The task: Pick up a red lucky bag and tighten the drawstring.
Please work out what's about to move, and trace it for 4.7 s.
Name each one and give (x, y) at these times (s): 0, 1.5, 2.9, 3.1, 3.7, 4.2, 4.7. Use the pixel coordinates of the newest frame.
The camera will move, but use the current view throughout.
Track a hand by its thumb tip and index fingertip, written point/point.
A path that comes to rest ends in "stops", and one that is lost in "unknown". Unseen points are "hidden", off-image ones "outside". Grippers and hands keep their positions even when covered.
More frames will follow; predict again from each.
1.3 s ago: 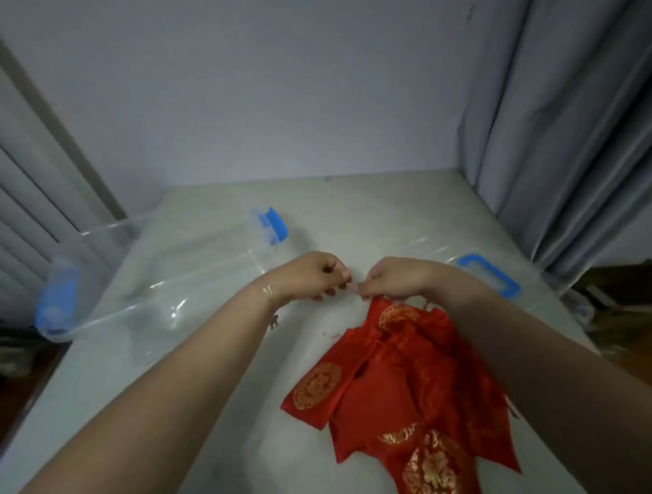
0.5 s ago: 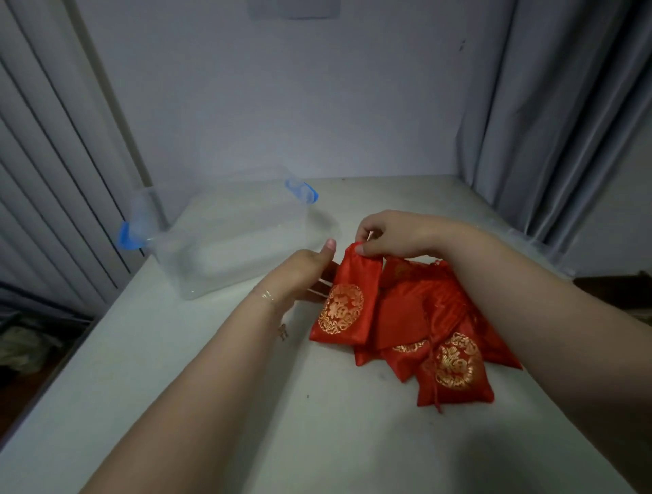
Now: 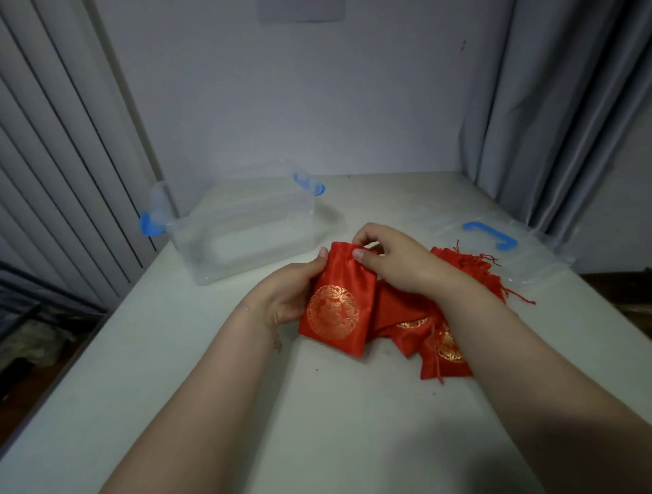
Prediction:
red satin drawstring bag with gold emblem: (340, 299) (340, 287) (376, 300) (369, 295) (366, 342) (357, 339) (332, 322)
left hand: (329, 250)/(351, 270) (283, 245)/(295, 242) (302, 251)/(308, 265) (297, 230)/(323, 244) (351, 271)/(366, 282) (355, 286)/(361, 288) (359, 280)/(364, 279)
right hand: (352, 251)/(352, 249) (397, 230)/(386, 233) (470, 224)/(443, 235) (402, 231)/(393, 243) (377, 246)/(368, 248) (374, 243)/(349, 243) (358, 280)/(345, 274)

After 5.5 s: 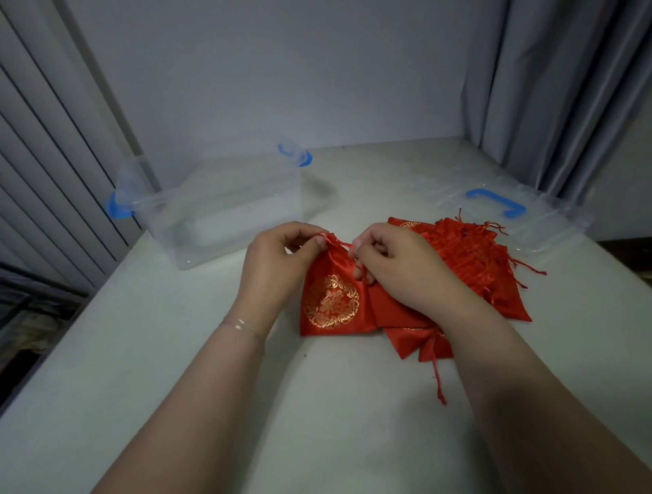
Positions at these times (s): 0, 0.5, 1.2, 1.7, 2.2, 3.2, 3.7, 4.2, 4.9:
red satin drawstring bag with gold emblem: (335, 291) (333, 308) (318, 314) (334, 288) (339, 295) (334, 307) (355, 291) (371, 303) (369, 308)
left hand: (322, 238)/(331, 234) (337, 256)/(341, 255) (329, 252)/(325, 251) (311, 235)/(313, 237) (314, 255)/(312, 245) (344, 243)/(348, 240) (341, 231)/(336, 245) (357, 242)/(347, 247) (353, 235)/(351, 246)
right hand: (358, 242)/(348, 254) (375, 221)/(368, 247) (371, 218)/(369, 248) (362, 229)/(357, 251) (351, 250)/(349, 256) (358, 254)/(350, 249) (373, 236)/(375, 240) (367, 233)/(363, 234) (358, 238)/(358, 237)

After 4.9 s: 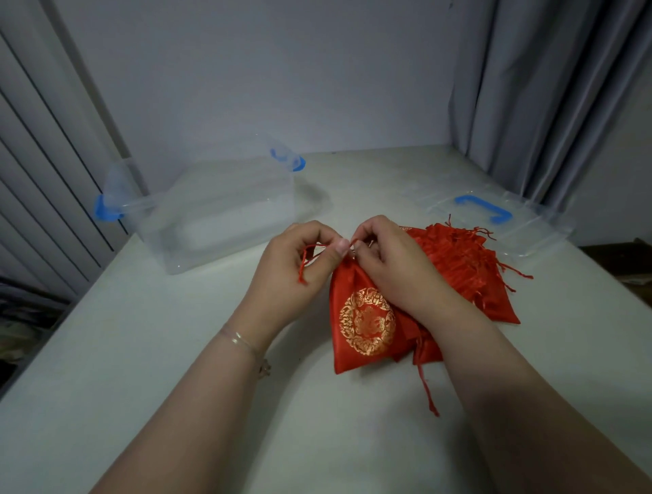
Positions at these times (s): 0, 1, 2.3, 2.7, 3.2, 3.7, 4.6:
red satin drawstring bag with gold emblem: (365, 312) (343, 322) (341, 313) (320, 301) (338, 271) (344, 261) (263, 282)
left hand: (349, 239)/(348, 250) (338, 258)/(340, 255) (336, 257)/(331, 246) (331, 252)/(339, 241) (333, 245)/(341, 239) (330, 247)/(334, 248) (243, 233)/(253, 227)
right hand: (353, 242)/(353, 241) (336, 249)/(330, 232) (359, 230)/(340, 216) (339, 244)/(340, 251) (344, 246)/(332, 236) (350, 252)/(352, 251) (350, 260)/(366, 260)

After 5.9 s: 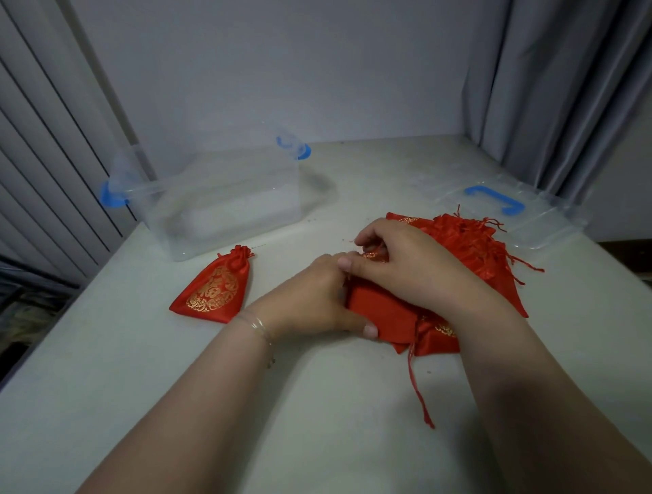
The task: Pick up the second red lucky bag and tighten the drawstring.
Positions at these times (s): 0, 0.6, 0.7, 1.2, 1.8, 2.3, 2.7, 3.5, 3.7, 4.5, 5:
small plain red drawstring bag: (383, 309) (345, 252) (341, 260) (341, 266) (310, 246) (309, 291) (320, 300) (330, 270) (330, 267) (336, 274) (339, 275)
left hand: (381, 326)/(379, 276) (351, 250)/(347, 254) (346, 236)/(348, 250) (329, 219)/(345, 225) (286, 193)/(298, 219) (320, 239)/(319, 262) (348, 272)/(346, 277) (333, 232)/(336, 232) (332, 234)/(330, 229) (329, 234)/(337, 230) (337, 234)/(345, 225)
right hand: (338, 255)/(353, 239) (345, 234)/(350, 234) (341, 240)/(345, 240) (337, 242)/(364, 253) (353, 228)/(355, 248) (344, 225)/(342, 244) (339, 225)/(337, 243) (348, 220)/(347, 231) (344, 232)/(351, 242) (334, 235)/(337, 246) (347, 232)/(344, 238)

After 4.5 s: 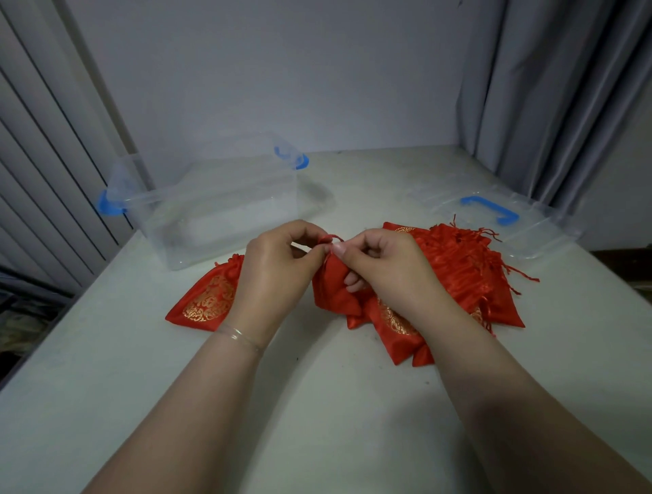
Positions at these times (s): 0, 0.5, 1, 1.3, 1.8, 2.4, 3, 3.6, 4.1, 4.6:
small plain red drawstring bag: (335, 286) (337, 287) (321, 275) (315, 278) (338, 293) (328, 301) (341, 300) (345, 300) (346, 310) (331, 285)
left hand: (327, 244)/(335, 240) (334, 244)/(343, 236) (298, 226)/(309, 230) (296, 217)/(305, 224) (318, 236)/(309, 231) (329, 263)/(333, 255) (325, 253)/(331, 256) (333, 256)/(336, 258) (324, 253)/(326, 263) (317, 254)/(318, 252)
right hand: (332, 245)/(335, 256) (345, 242)/(342, 248) (336, 263)/(339, 272) (335, 268)/(337, 275) (341, 249)/(340, 256) (329, 251)/(328, 252) (332, 249)/(317, 233) (336, 241)/(338, 261) (340, 235)/(334, 252) (334, 255)/(327, 238)

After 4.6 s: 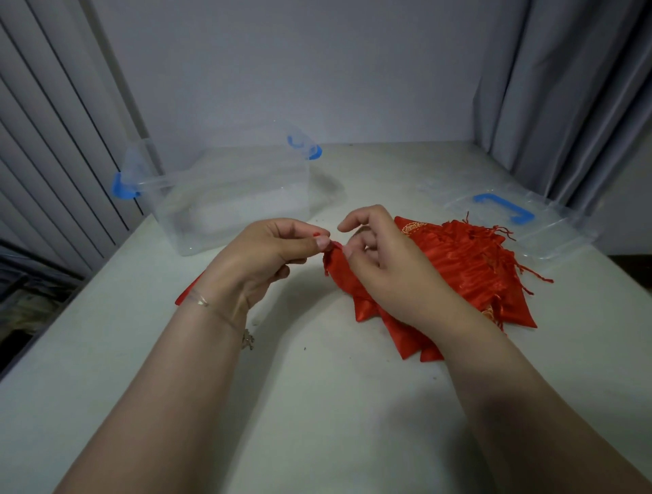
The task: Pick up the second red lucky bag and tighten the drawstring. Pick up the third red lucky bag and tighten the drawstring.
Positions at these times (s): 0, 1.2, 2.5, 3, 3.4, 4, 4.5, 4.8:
small plain red drawstring bag: (344, 274) (372, 281) (370, 286) (344, 273) (248, 277) (222, 267) stops
red satin drawstring bag with gold emblem: (406, 334) (406, 334) (406, 334) (406, 334) (406, 334) (389, 297) (355, 262) (350, 274)
left hand: (329, 244)/(330, 242) (346, 241)/(356, 238) (335, 231)/(331, 237) (333, 248)/(337, 230) (242, 250)/(245, 238) (379, 289)/(371, 275) (337, 274)/(341, 260) (310, 201)/(332, 226)
right hand: (346, 245)/(341, 228) (357, 230)/(351, 248) (365, 248)/(375, 253) (364, 235)/(368, 235) (365, 271)/(379, 250) (345, 257)/(358, 255) (358, 236)/(371, 247) (347, 234)/(354, 242)

